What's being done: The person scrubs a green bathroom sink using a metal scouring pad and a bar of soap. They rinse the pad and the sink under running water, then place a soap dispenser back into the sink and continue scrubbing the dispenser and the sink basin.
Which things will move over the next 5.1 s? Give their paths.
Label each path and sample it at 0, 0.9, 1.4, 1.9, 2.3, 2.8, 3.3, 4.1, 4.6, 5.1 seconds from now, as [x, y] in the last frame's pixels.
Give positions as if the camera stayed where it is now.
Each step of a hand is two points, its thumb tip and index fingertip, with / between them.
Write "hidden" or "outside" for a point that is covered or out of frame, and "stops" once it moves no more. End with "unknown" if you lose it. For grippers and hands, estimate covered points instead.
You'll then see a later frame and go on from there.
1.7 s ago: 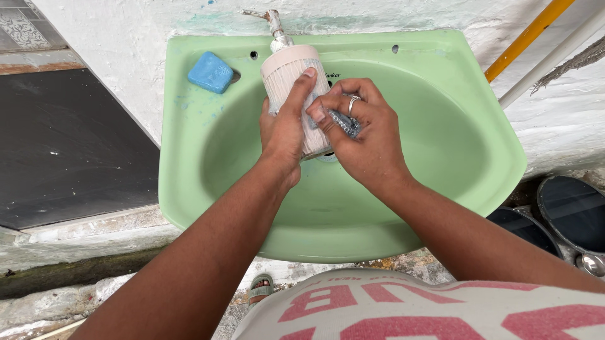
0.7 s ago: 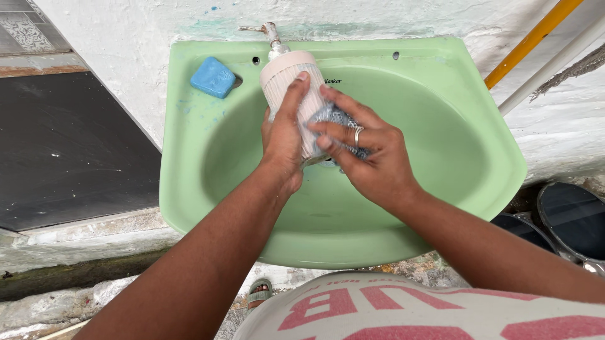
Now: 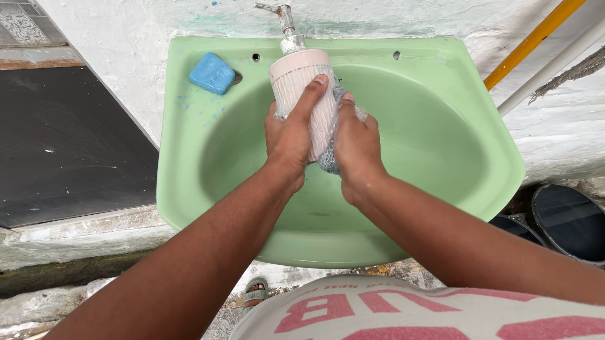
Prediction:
pink ribbed soap dispenser with metal pump: [304, 94] [287, 78] [284, 81] [327, 106] [318, 114] [330, 128] [332, 144] [340, 140] [343, 139] [347, 130]
grey-blue mesh scouring pad: [331, 146] [336, 128] [335, 151] [364, 106] [346, 109] [364, 131] [377, 134] [352, 149] [357, 140] [347, 137]
left hand: [319, 82]/[309, 90] [325, 82]/[281, 71] [322, 77]/[265, 70] [356, 104]/[316, 80] [344, 120]/[296, 85] [354, 152]/[306, 106] [349, 162]/[339, 105] [353, 161]/[335, 106] [350, 154]/[335, 106] [356, 155]/[338, 106]
right hand: [351, 100]/[341, 116] [342, 131]/[317, 129] [348, 126]/[336, 121] [373, 65]/[359, 62] [341, 120]/[344, 90] [336, 144]/[335, 120] [357, 146]/[353, 132] [357, 162]/[357, 127] [357, 159]/[361, 134] [355, 188]/[364, 132]

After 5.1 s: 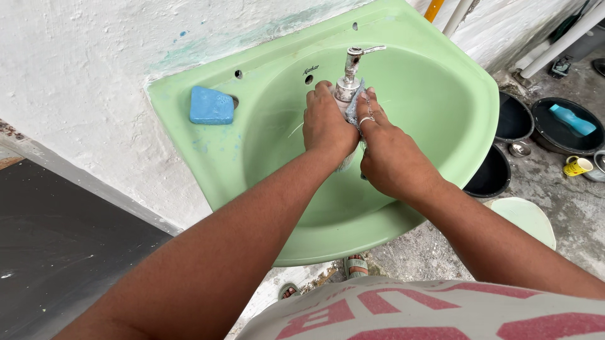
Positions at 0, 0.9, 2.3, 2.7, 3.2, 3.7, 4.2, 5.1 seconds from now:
pink ribbed soap dispenser with metal pump: [345, 106] [346, 113] [357, 118] [391, 104] [406, 98] [413, 97] [406, 99] [405, 85]
grey-blue mesh scouring pad: [354, 110] [355, 110] [379, 124] [403, 66] [383, 24] [382, 27] [379, 37] [468, 13]
left hand: [363, 124]/[328, 86] [361, 128]/[328, 90] [355, 143]/[325, 88] [368, 132]/[324, 88] [364, 134]/[312, 97] [368, 127]/[311, 91] [360, 125]/[306, 86] [375, 127]/[321, 89]
right hand: [380, 152]/[367, 100] [371, 146]/[365, 93] [378, 122]/[361, 122] [390, 16]/[381, 42] [382, 43]/[369, 24] [380, 46]/[368, 28] [372, 60]/[366, 39] outside

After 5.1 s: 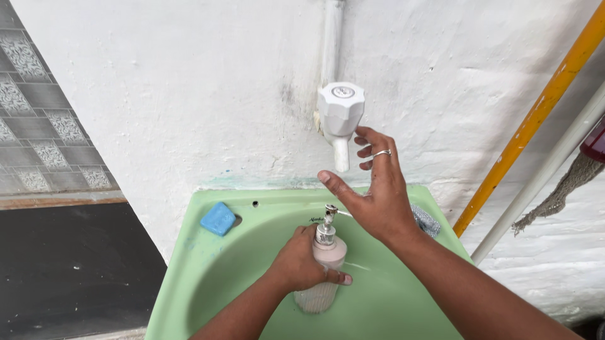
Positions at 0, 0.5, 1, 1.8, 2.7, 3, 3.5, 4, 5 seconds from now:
left hand: [347, 286]/[323, 232] [353, 245]/[324, 210] [334, 120]/[336, 92] [345, 125]/[340, 108] [329, 174]/[337, 164] [330, 206]/[340, 198] [331, 130]/[320, 146] [337, 249]/[347, 252] [348, 279]/[354, 280]
right hand: [323, 179]/[360, 132] [310, 154]/[337, 134] [346, 125]/[356, 102] [365, 112]/[338, 113] [343, 185]/[338, 184] [352, 196]/[336, 202] [364, 198]/[355, 208] [354, 258]/[335, 256] [345, 304]/[347, 314]

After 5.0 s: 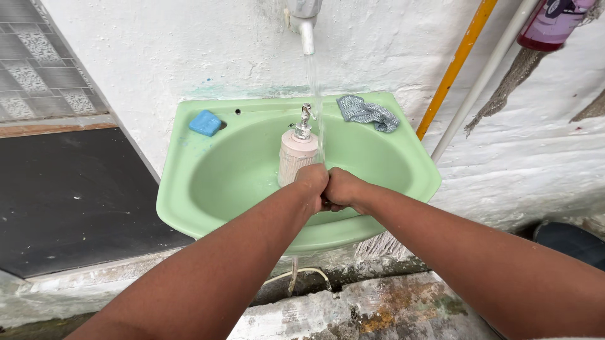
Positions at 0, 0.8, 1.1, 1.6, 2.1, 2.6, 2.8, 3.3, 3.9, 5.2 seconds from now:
white faceted tap knob: [304, 6] [304, 6] [304, 6] [304, 6] [304, 6] [312, 3] [312, 5] [313, 12] [321, 15] [320, 5]
left hand: [325, 174]/[330, 177] [316, 192]/[307, 190] [318, 190]/[312, 187] [292, 162]/[285, 165] [310, 124]/[308, 124] [331, 17]/outside [331, 9]/outside [324, 17]/outside [327, 22]/[327, 4] [312, 146]/[315, 133]
right hand: [322, 193]/[324, 200] [324, 200]/[326, 200] [329, 194]/[324, 191] [339, 183]/[329, 177] [324, 119]/[320, 118] [325, 40]/[328, 9] [312, 36]/[322, 5] [305, 39]/[323, 6] [311, 40]/[330, 14] [298, 169]/[320, 137]

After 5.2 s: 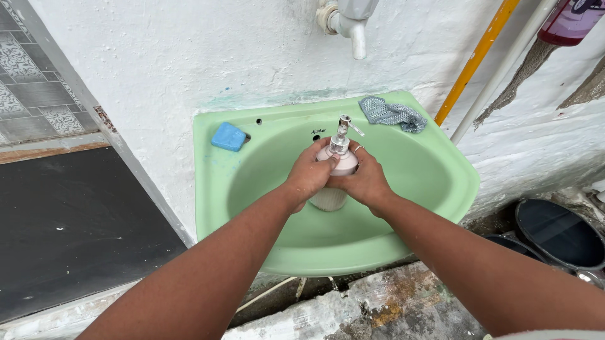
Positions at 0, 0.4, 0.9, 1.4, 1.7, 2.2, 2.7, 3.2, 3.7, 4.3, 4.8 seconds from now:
pink ribbed soap dispenser with metal pump: [335, 170] [341, 171] [336, 179] [341, 173] [345, 170] [349, 175] [352, 184] [349, 183] [352, 182] [355, 172] [351, 151]
white faceted tap knob: [357, 7] [357, 7] outside outside [364, 1] outside outside outside [368, 5] stops
left hand: [337, 156]/[335, 141] [351, 143]/[333, 135] outside outside [393, 4]/outside [393, 0]/outside outside [391, 0]/outside [375, 131]/[350, 127] [332, 123]/[347, 142] [317, 161]/[326, 164]
right hand: [324, 182]/[340, 145] [339, 179]/[348, 141] [339, 182]/[334, 149] [342, 177]/[342, 144] [346, 173]/[347, 139] [351, 181]/[348, 145] [354, 188]/[351, 152] [350, 187]/[351, 152] [348, 157]/[350, 149] [358, 164]/[348, 158] [353, 144]/[357, 131]

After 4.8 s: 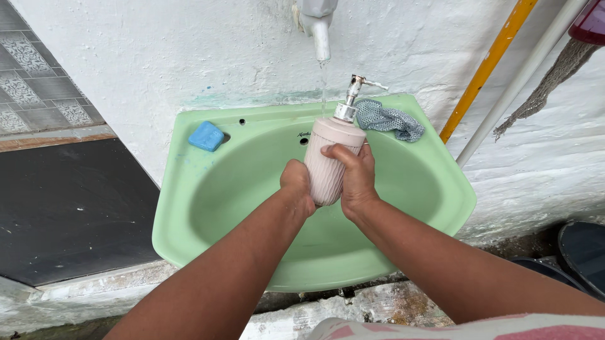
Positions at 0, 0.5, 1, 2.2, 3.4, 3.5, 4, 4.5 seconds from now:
pink ribbed soap dispenser with metal pump: [333, 155] [339, 138] [338, 149] [336, 176] [328, 171] [330, 170] [329, 169] [329, 164]
left hand: [300, 164]/[313, 167] [301, 146]/[310, 158] [312, 144]/[338, 155] [331, 117]/[327, 104] [328, 108]/[326, 96] [331, 112]/[320, 101] [337, 120]/[327, 89] [326, 123]/[327, 125]
right hand: [327, 148]/[339, 134] [311, 130]/[336, 139] [325, 128]/[334, 130] [320, 187]/[336, 152] [309, 180]/[329, 143] [310, 180]/[329, 143] [316, 181]/[332, 138] [316, 177]/[334, 135]

